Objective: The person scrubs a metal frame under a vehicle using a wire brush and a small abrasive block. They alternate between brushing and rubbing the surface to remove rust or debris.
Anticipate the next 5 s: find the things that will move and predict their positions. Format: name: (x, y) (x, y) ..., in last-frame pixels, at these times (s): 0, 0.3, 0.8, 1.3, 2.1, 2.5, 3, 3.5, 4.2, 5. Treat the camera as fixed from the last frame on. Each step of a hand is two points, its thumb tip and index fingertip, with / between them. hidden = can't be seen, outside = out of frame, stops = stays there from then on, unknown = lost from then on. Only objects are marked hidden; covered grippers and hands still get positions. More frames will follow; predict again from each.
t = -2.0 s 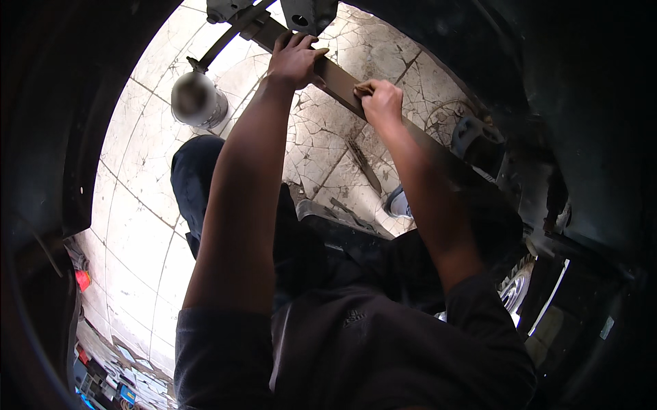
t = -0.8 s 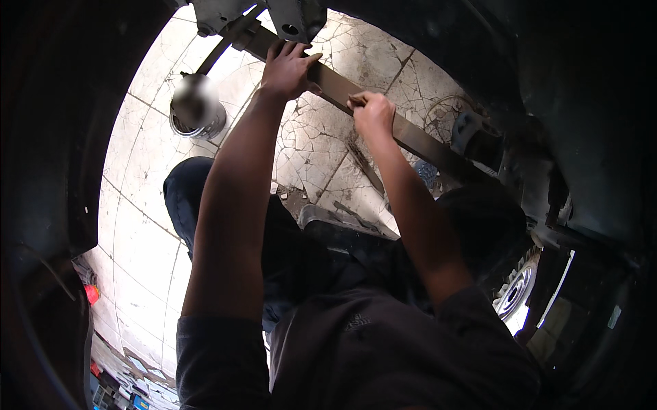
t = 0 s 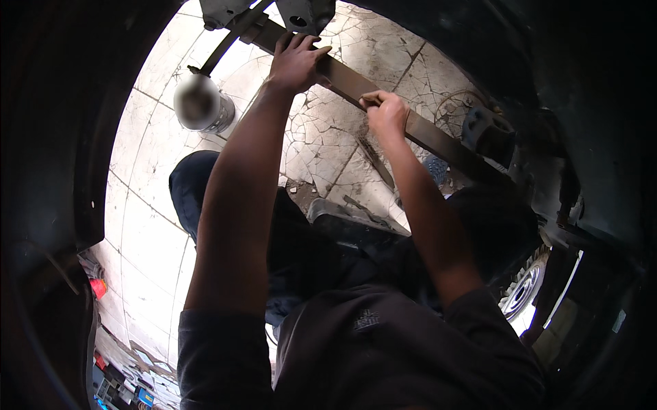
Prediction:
small brown abrasive pad: (372, 99) (375, 86) (368, 98) (386, 80) (386, 79) (364, 151) (342, 165) (317, 174) (317, 139) (306, 134)
wooden-handled wire brush: (376, 163) (376, 163) (376, 163) (376, 163) (376, 163) (376, 163) (376, 163) (372, 159) (396, 142) (384, 88)
left hand: (324, 85)/(328, 47) (326, 83)/(329, 46) (325, 84)/(328, 47) (325, 82)/(331, 45) (326, 83)/(329, 45) (333, 110)/(342, 77) (341, 158)/(345, 157) (314, 153)/(319, 165) (298, 122)/(317, 130) (291, 113)/(310, 121)
right hand: (364, 96)/(367, 93) (367, 89)/(370, 87) (364, 95)/(366, 94) (373, 85)/(380, 83) (373, 82)/(380, 83) (352, 152)/(356, 150) (342, 171)/(350, 149) (374, 183)/(384, 167) (389, 184)/(402, 165) (379, 108)/(395, 87)

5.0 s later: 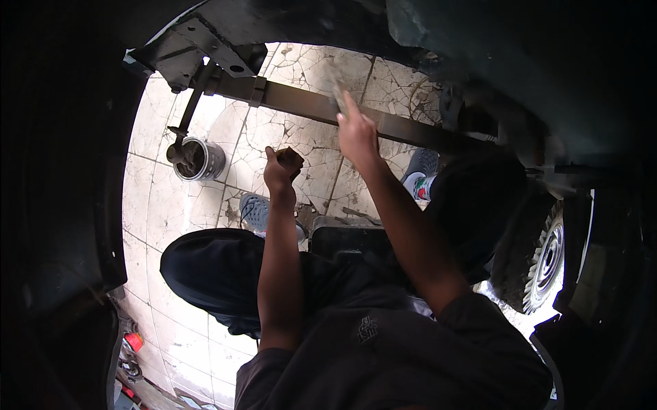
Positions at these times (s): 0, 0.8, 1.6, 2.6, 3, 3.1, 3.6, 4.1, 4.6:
small brown abrasive pad: (289, 159) (297, 158) (282, 159) (264, 167) (223, 176) (215, 174) (216, 179) (251, 163) (249, 161)
wooden-handled wire brush: (340, 97) (355, 126) (326, 91) (306, 106) (287, 114) (285, 106) (286, 115) (366, 122) (379, 128)
left hand: (271, 144)/(291, 147) (277, 148)/(296, 149) (261, 152)/(276, 150) (247, 163)/(259, 156) (213, 163)/(216, 157) (204, 167)/(208, 158) (205, 172)/(212, 161) (243, 159)/(256, 154) (244, 158)/(255, 153)
right hand: (345, 117)/(354, 93) (346, 154)/(363, 125) (313, 124)/(327, 89) (292, 140)/(310, 106) (283, 149)/(298, 114) (279, 141)/(293, 104) (289, 152)/(296, 115) (360, 157)/(373, 123) (375, 164)/(385, 134)

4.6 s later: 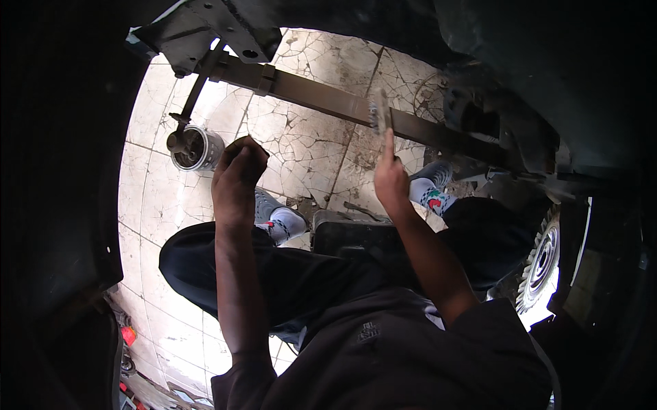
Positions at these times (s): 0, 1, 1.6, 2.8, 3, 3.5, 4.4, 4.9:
small brown abrasive pad: (254, 153) (318, 143) (375, 147) (344, 160) (343, 166) (340, 164) (349, 157) (362, 151)
wooden-handled wire brush: (386, 124) (357, 162) hidden hidden hidden hidden hidden hidden
left hand: (249, 150)/(260, 145) (338, 141)/(317, 127) (357, 145)/(357, 123) (336, 168)/(334, 152) (331, 162)/(332, 154) (351, 185)/(344, 147) (347, 172)/(348, 154) (361, 167)/(349, 152)
right hand: (378, 160)/(390, 130) (354, 186)/(359, 166) (352, 170)/(376, 135) (337, 178)/(339, 154) (339, 179)/(341, 152) (353, 174)/(346, 155) (355, 161)/(351, 148) (369, 155)/(367, 150)

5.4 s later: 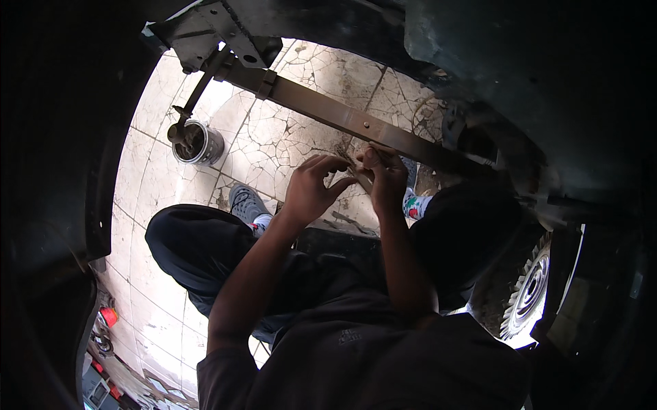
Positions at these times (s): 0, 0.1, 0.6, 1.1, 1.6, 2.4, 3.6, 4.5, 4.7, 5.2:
small brown abrasive pad: (370, 155) (378, 150) (355, 119) (356, 119) (354, 106) (358, 106) (361, 111) (359, 106) (358, 116) (362, 105)
left hand: (351, 179)/(346, 162) (348, 177)/(342, 162) (331, 141)/(324, 141) (331, 137)/(325, 138) (317, 142)/(314, 143) (322, 139)/(319, 140) (321, 141)/(317, 141) (329, 144)/(322, 142) stops
right hand: (369, 151)/(367, 146) (372, 146)/(370, 142) (352, 117)/(351, 113) (353, 116)/(352, 113) (348, 108)/(349, 105) (350, 108)/(351, 107) (351, 111)/(355, 109) (348, 109)/(353, 108) (347, 116)/(352, 113) (352, 110)/(358, 108)

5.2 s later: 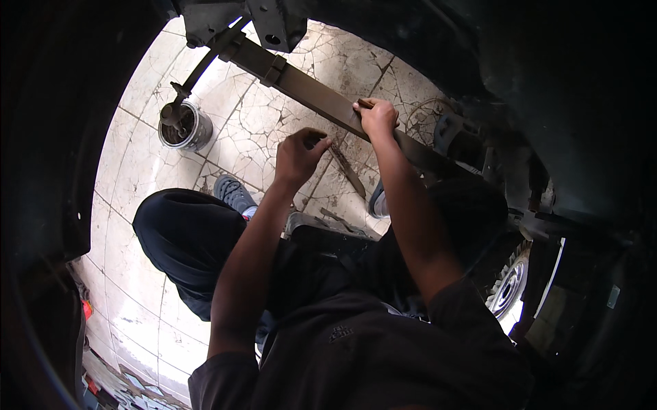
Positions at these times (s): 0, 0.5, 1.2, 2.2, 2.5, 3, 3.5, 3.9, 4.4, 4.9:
small brown abrasive pad: (364, 104) (355, 106) (358, 102) (347, 120) (349, 112) (348, 119) (350, 106) (349, 109) (348, 115) (352, 119)
left hand: (331, 140)/(323, 138) (328, 135)/(320, 131) (328, 131)/(321, 126) (320, 124)/(315, 122) (322, 129)/(317, 127) (326, 130)/(322, 128) (323, 127)/(319, 125) stops
right hand: (354, 108)/(360, 106) (345, 107)/(350, 106) (348, 104)/(354, 104) (338, 116)/(343, 115) (345, 111)/(347, 110) (341, 115)/(342, 114) (339, 107)/(342, 106) (342, 109)/(343, 108) (339, 112)/(342, 112) (342, 117)/(343, 115)

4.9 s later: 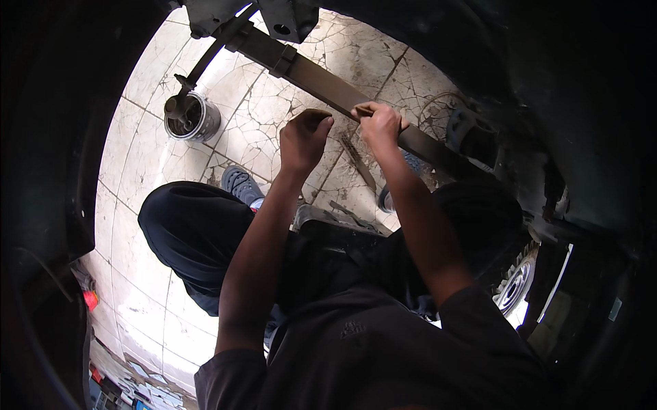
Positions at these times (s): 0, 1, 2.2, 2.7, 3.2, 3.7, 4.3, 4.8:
small brown abrasive pad: (363, 112) (360, 113) (362, 110) (359, 109) (354, 106) (350, 100) (344, 99) (343, 97)
left hand: (329, 119)/(325, 117) (325, 119)/(323, 118) (309, 125)/(306, 124) (311, 127)/(308, 123) (312, 126)/(309, 125) stops
right hand: (353, 109)/(354, 107) (354, 109)/(356, 108) (357, 111)/(357, 109) (354, 110)/(353, 109) (352, 106)/(351, 104) (349, 103)/(344, 101) (341, 101)/(340, 98) (340, 99)/(336, 98)

